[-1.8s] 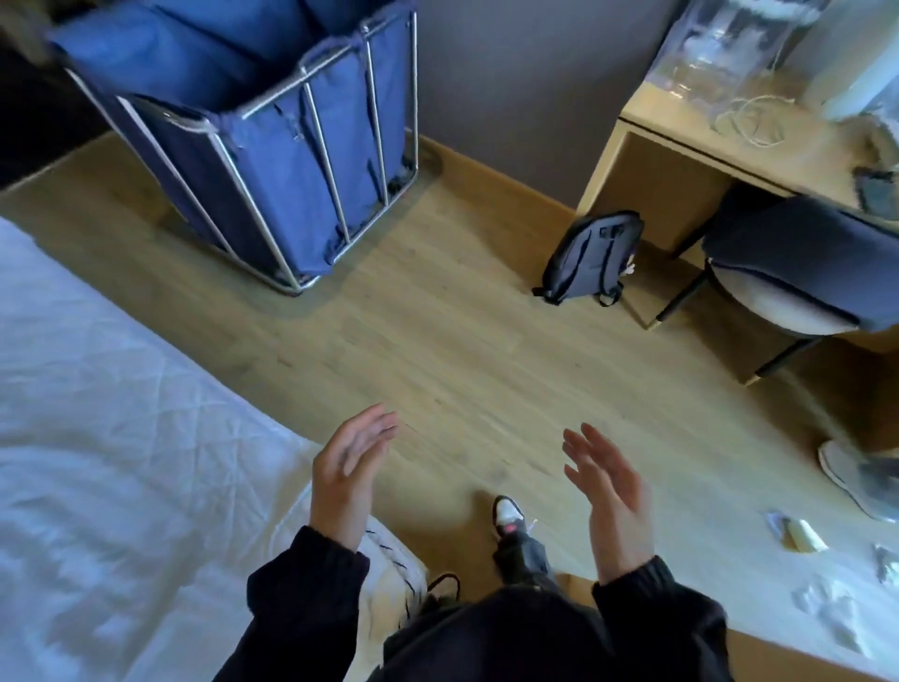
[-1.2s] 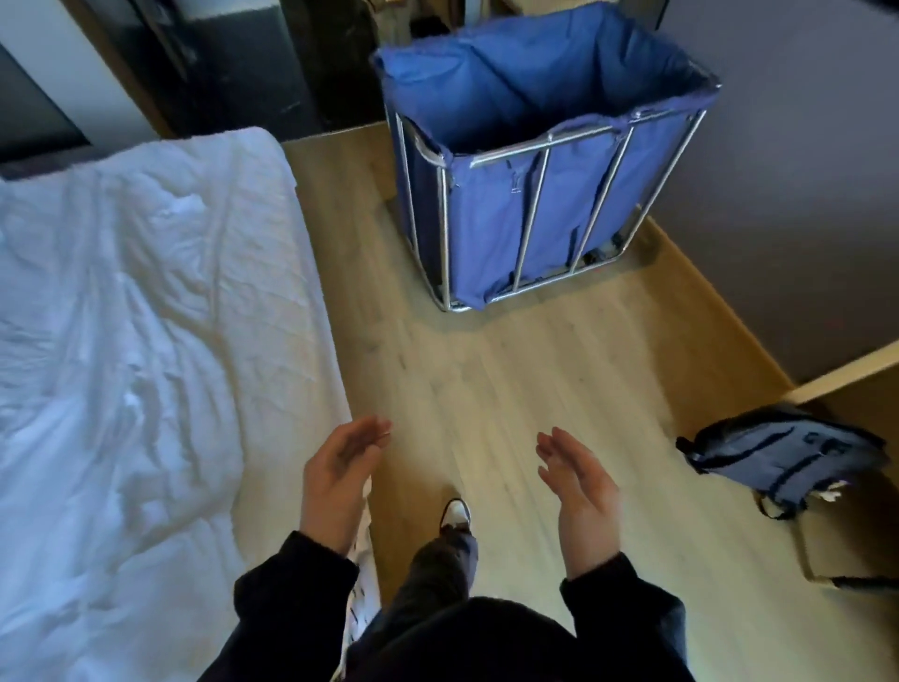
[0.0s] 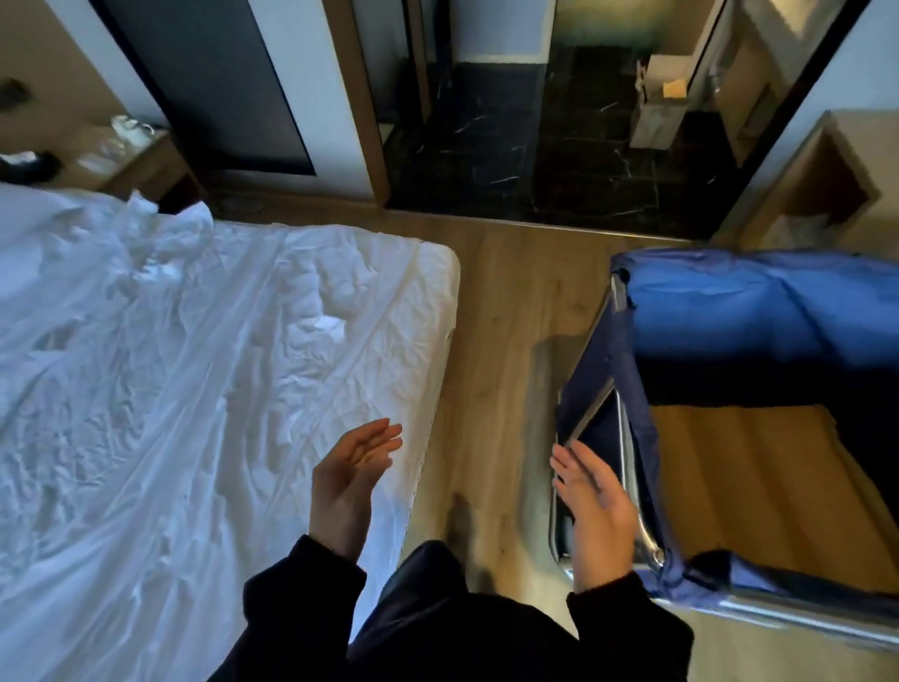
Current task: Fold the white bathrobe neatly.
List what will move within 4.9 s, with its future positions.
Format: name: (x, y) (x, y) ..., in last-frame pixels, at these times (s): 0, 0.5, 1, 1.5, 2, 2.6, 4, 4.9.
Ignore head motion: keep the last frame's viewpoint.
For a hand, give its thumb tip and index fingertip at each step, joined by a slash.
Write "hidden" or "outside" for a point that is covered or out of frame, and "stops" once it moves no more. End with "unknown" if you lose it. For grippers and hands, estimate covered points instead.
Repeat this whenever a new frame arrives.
left hand: (390, 452)/(389, 426) (392, 234)/(395, 213) (435, 128)/(436, 115) (408, 71)/(404, 65) (353, 41)/(348, 44) (259, 33)/(252, 33) (65, 93)/(54, 96) (105, 193)/(104, 206)
right hand: (566, 470)/(570, 442) (522, 244)/(526, 229) (540, 122)/(541, 111) (480, 56)/(479, 50) (402, 25)/(396, 20) (278, 9)/(272, 7) (34, 89)/(23, 88) (83, 195)/(81, 206)

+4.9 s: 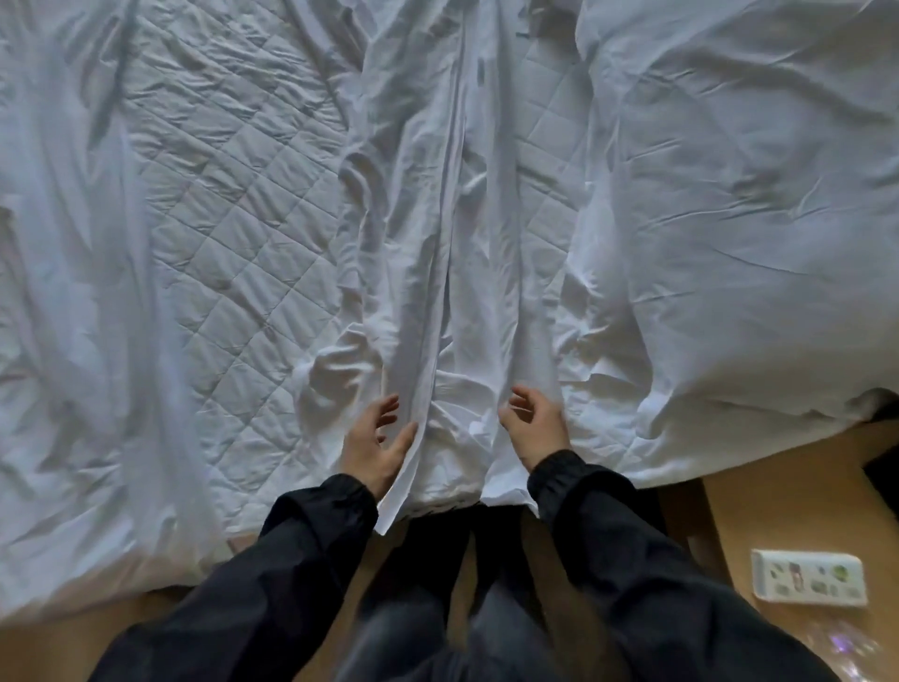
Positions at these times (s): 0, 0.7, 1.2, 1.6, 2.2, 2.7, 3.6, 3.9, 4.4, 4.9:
white bathrobe: (435, 211) (441, 253) (439, 242) (410, 218) (421, 215) (462, 220) (459, 240) (457, 229) (478, 263) (472, 268)
left hand: (414, 426)/(399, 397) (413, 444)/(409, 449) (412, 417)/(425, 439) (404, 432)/(408, 469) (523, 439)/(527, 442) (547, 464)/(556, 461) (546, 543)/(517, 468) (501, 444)/(492, 428) (536, 510)/(544, 487) (514, 509)/(537, 478)
right hand: (499, 408)/(508, 389) (504, 427)/(506, 434) (505, 428)/(510, 444) (437, 453)/(439, 452) (518, 435)/(503, 453) (551, 441)/(550, 453) (538, 450)/(561, 460) (551, 426)/(555, 434) (580, 446)/(595, 436) (552, 457)/(556, 474)

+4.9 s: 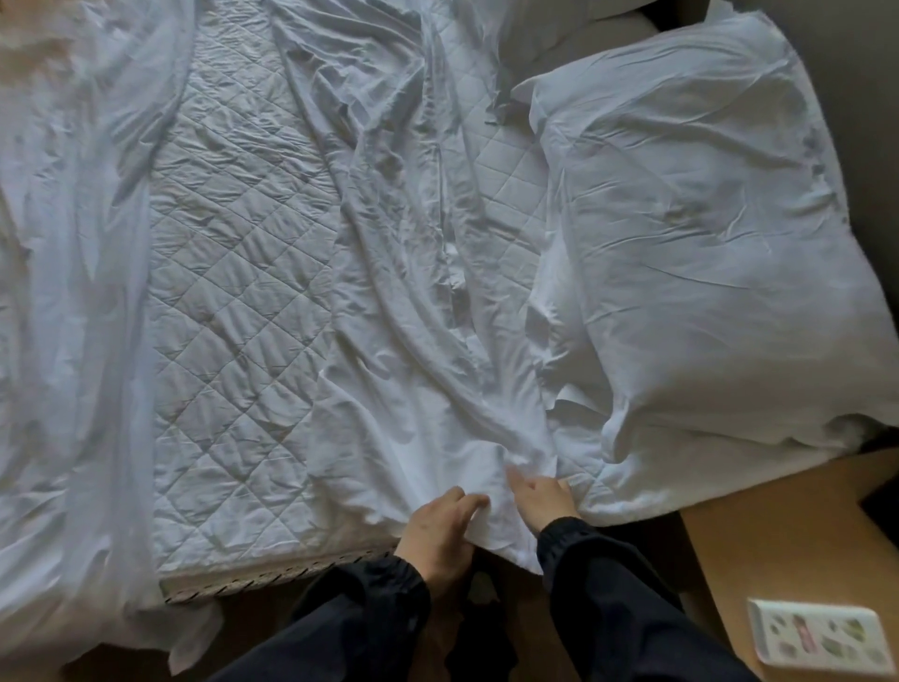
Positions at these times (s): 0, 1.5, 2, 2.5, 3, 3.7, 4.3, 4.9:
white bathrobe: (421, 274) (437, 333) (416, 343) (403, 337) (410, 333) (380, 326) (383, 325) (393, 337)
left hand: (461, 523)/(488, 490) (396, 530)/(385, 485) (346, 484)/(324, 445) (377, 505)/(335, 441) (344, 424)/(355, 428) (291, 468)/(281, 462) (296, 448)/(293, 427) (280, 477)/(277, 446)
right hand: (506, 469)/(514, 496) (428, 503)/(426, 474) (395, 499)/(370, 454) (416, 431)/(410, 445) (419, 438)/(421, 464) (305, 426)/(322, 435) (327, 413)/(344, 406) (298, 488)/(309, 475)

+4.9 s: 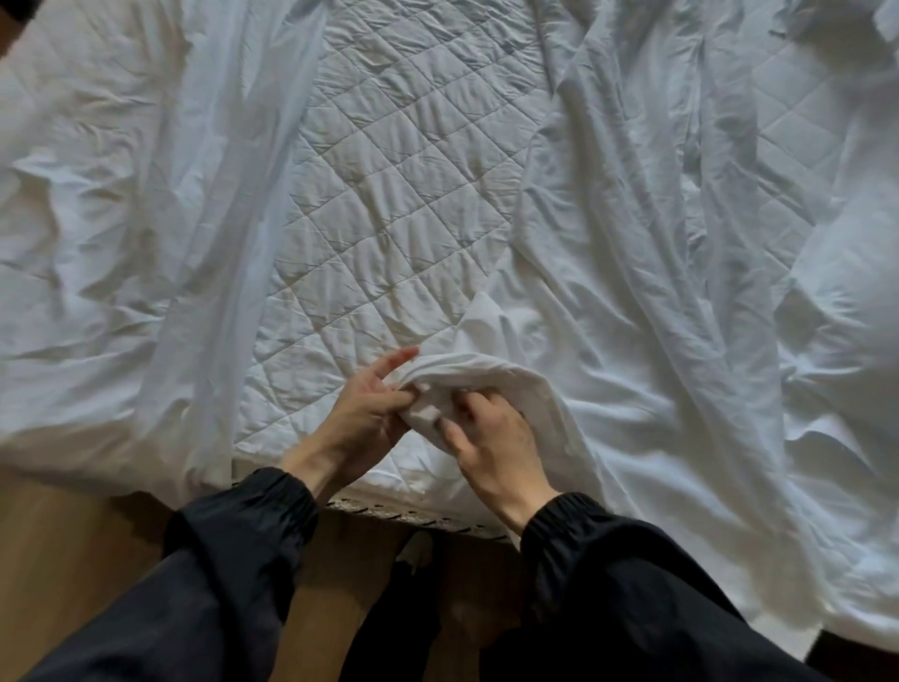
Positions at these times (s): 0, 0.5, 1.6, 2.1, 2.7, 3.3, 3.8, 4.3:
white bathrobe: (653, 253) (644, 299) (529, 265) (518, 279) (537, 236) (597, 134) (601, 100) (644, 114)
left hand: (423, 395)/(424, 354) (460, 426)/(424, 391) (228, 442)/(244, 426) (314, 400)/(301, 401) (362, 389)/(348, 338) (444, 262)/(431, 215) (512, 192)/(500, 200) (574, 312)/(595, 294)
right hand: (438, 417)/(449, 406) (425, 473)/(422, 438) (411, 485)/(409, 471) (428, 492)/(420, 492) (461, 475)/(465, 443) (547, 327)/(548, 316) (538, 194)/(534, 222) (722, 204)/(706, 225)

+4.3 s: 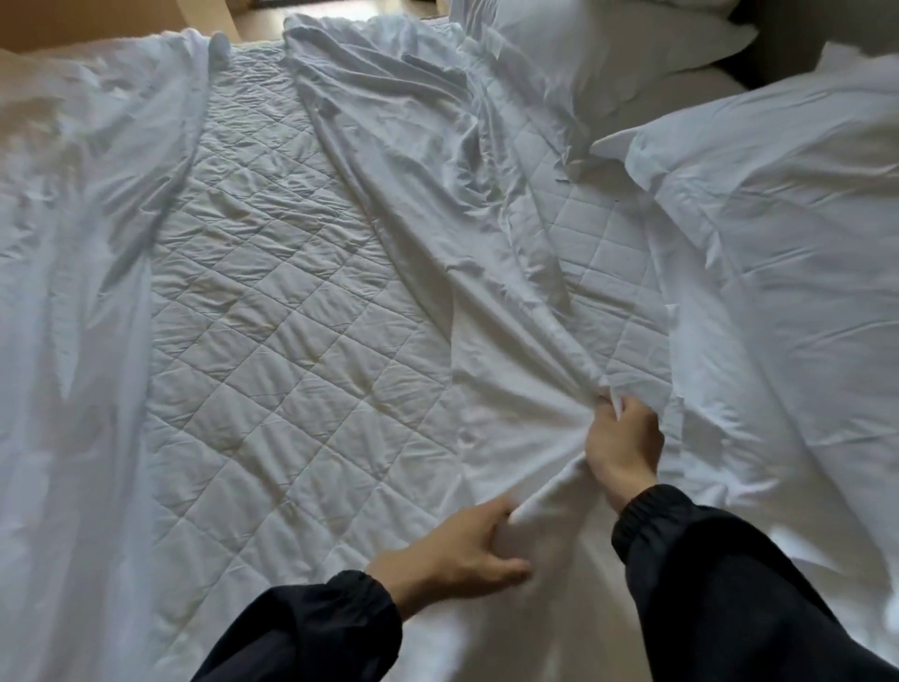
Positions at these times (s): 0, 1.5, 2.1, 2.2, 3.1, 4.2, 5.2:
white bathrobe: (506, 330) (569, 430) (565, 424) (560, 422) (527, 428) (543, 444) (601, 433)
left hand: (528, 563)/(536, 520) (489, 569)/(479, 510) (536, 581)/(531, 574) (498, 579)/(505, 575) (377, 584)/(383, 546) (516, 583)/(520, 541) (618, 566)/(609, 507)
right hand: (607, 393)/(601, 409) (635, 676)/(642, 670) (640, 671)/(641, 632) (613, 671)/(647, 608) (539, 662)/(492, 565) (661, 614)/(699, 577) (786, 612)/(798, 605)

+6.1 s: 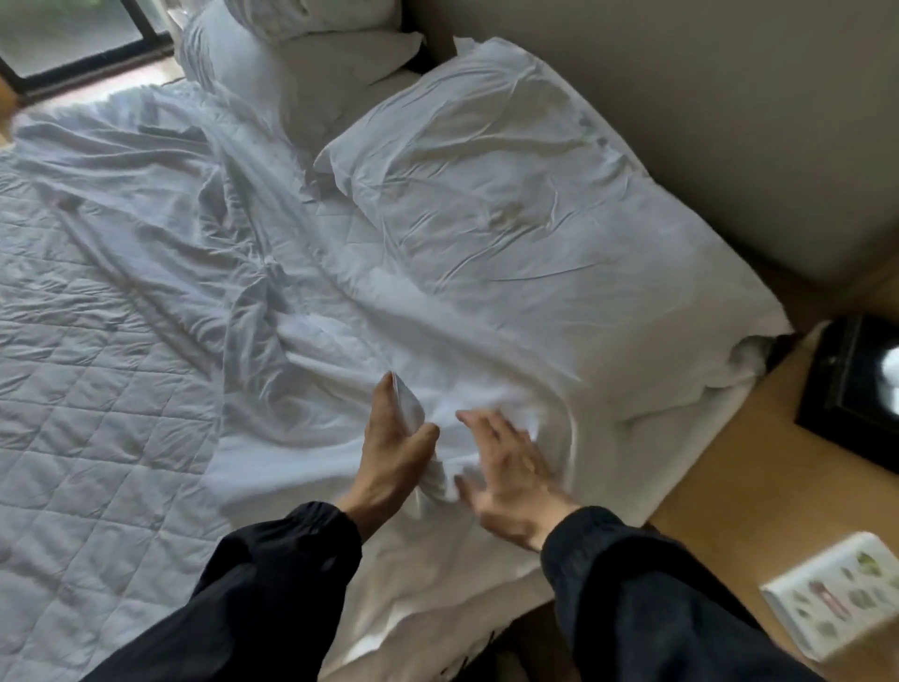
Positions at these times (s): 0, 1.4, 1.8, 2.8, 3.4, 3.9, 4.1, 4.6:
white bathrobe: (309, 345) (372, 355) (365, 362) (338, 401) (312, 443) (256, 514) (256, 509) (274, 534)
left hand: (433, 428)/(399, 370) (491, 429)/(498, 382) (378, 475)/(362, 433) (233, 540)/(232, 541) (225, 613)/(230, 619) outside outside outside
right hand: (453, 474)/(459, 410) (610, 396)/(632, 361) (499, 430)/(477, 398) (351, 604)/(346, 584) outside/(349, 665) outside outside outside

